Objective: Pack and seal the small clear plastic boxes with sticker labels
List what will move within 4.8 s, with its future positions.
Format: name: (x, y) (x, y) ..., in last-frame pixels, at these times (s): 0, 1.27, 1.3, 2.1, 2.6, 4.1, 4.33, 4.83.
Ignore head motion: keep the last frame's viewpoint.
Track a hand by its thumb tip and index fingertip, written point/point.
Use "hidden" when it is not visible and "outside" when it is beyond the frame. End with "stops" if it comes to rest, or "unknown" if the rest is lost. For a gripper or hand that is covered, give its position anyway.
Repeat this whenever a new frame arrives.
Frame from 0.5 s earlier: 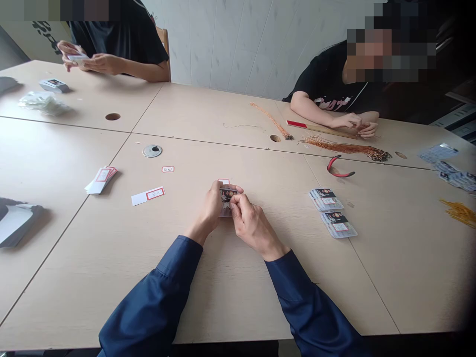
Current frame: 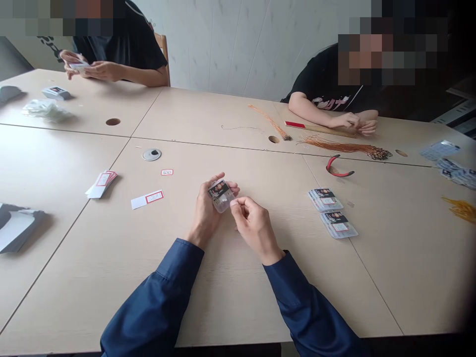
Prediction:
left hand: (215, 180)/(224, 175) (214, 181)/(224, 182) (214, 181)/(223, 182) (214, 183)/(226, 184) (216, 185)/(227, 184) (219, 186)/(228, 186) (218, 185)/(228, 186) (213, 184)/(223, 183)

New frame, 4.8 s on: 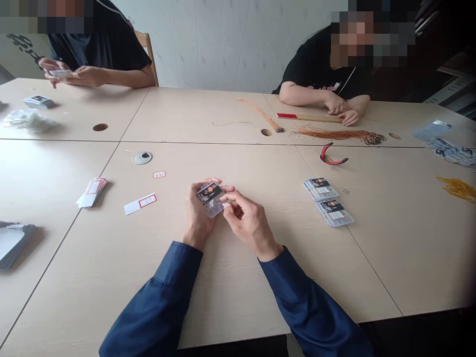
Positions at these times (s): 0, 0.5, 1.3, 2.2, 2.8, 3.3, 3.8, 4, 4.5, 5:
left hand: (205, 183)/(215, 181) (205, 185)/(216, 182) (205, 185)/(217, 183) (203, 187)/(217, 184) (207, 182)/(216, 185) (209, 180)/(220, 187) (212, 185)/(225, 185) (214, 186)/(225, 186) (211, 185)/(221, 186) (211, 185)/(220, 187)
right hand: (227, 206)/(220, 202) (226, 209)/(215, 210) (223, 212)/(216, 213) (326, 339)/(319, 346) (335, 331)/outside (308, 329)/(310, 313) outside (246, 235)/(242, 235) (218, 209)/(224, 216) (218, 209)/(223, 218)

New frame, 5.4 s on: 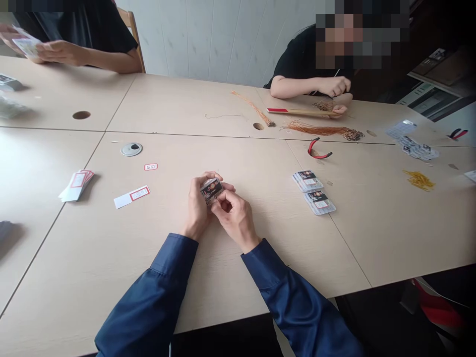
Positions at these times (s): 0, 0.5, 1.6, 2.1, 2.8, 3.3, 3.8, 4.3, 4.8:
right hand: (213, 203)/(219, 210) (211, 204)/(218, 212) (215, 202)/(217, 212) (212, 203)/(219, 213) (216, 201)/(222, 213) (234, 205)/(236, 221) (216, 211)/(210, 211) (300, 279)/(295, 302) (251, 236)/(245, 252)

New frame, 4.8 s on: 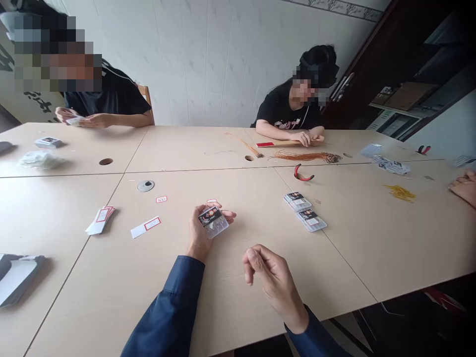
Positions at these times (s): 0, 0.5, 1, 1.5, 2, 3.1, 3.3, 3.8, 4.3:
small clear plastic box with black printed label: (213, 221) (235, 232) (250, 233) (250, 239) (247, 235) (247, 235) (248, 237) (233, 230) (226, 232)
left hand: (209, 207)/(219, 207) (212, 202)/(222, 207) (216, 203)/(228, 210) (222, 211)/(230, 219) (210, 212)/(214, 210) (151, 228)/(148, 222) (152, 227)/(145, 226) (155, 225)/(152, 225) (159, 226)/(149, 231)
right hand: (250, 251)/(247, 268) (314, 328)/outside (308, 325)/(301, 335) outside (250, 299)/(265, 330) (233, 212)/(232, 213) (228, 251)/(224, 224) (227, 235)/(218, 216) (230, 219)/(224, 216)

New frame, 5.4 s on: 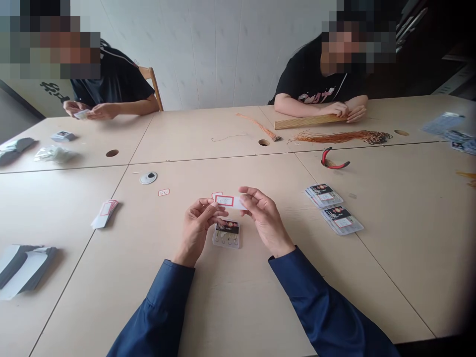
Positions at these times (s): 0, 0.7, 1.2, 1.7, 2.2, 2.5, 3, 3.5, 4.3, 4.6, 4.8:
white sticker backing strip: (231, 202) (237, 199) (236, 201) (231, 198) (228, 194) (219, 198) (216, 202) (215, 204) (217, 204) (227, 203) (227, 202)
red-bordered white sticker label: (224, 200) (232, 203) (231, 206) (228, 203) (227, 200) (223, 203) (223, 205) hidden hidden (226, 212) (226, 209)
left hand: (219, 203)/(216, 205) (229, 209)/(228, 219) (227, 209)/(228, 216) (224, 206)/(226, 214) (226, 207)/(231, 212) (226, 208)/(231, 212) (227, 209)/(229, 214) (230, 210)/(230, 215) (225, 210)/(225, 215) (221, 212)/(221, 216) (216, 210)/(216, 213)
right hand: (238, 199)/(235, 194) (236, 201)/(234, 212) (232, 204)/(232, 218) (234, 203)/(244, 191) (232, 208)/(228, 208) (231, 209)/(227, 210) (231, 211)/(226, 211) (231, 212)/(229, 215) (227, 212)/(226, 216) (231, 208)/(232, 217) (232, 206)/(234, 216)

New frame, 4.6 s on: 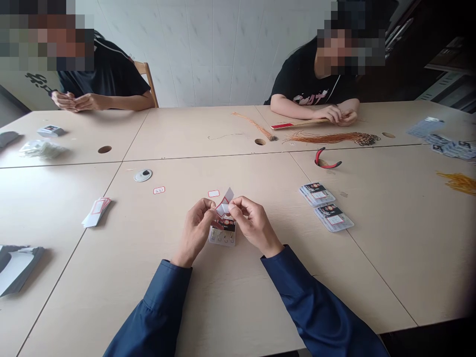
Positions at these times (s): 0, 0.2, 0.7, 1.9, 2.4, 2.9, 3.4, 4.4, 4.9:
white sticker backing strip: (225, 200) (224, 199) (200, 195) outside outside outside outside hidden hidden
red-bordered white sticker label: (223, 209) (223, 206) (236, 199) (231, 201) (231, 203) (232, 202) (232, 202) stops
left hand: (218, 210)/(218, 213) (214, 207)/(213, 211) (195, 201)/(194, 204) outside outside outside (8, 279)/(6, 268) (27, 262)/(11, 257) (21, 257)/(7, 254)
right hand: (228, 205)/(229, 214) (229, 204)/(231, 213) (240, 198)/(239, 207) (237, 203)/(236, 208) (236, 205)/(236, 209) stops

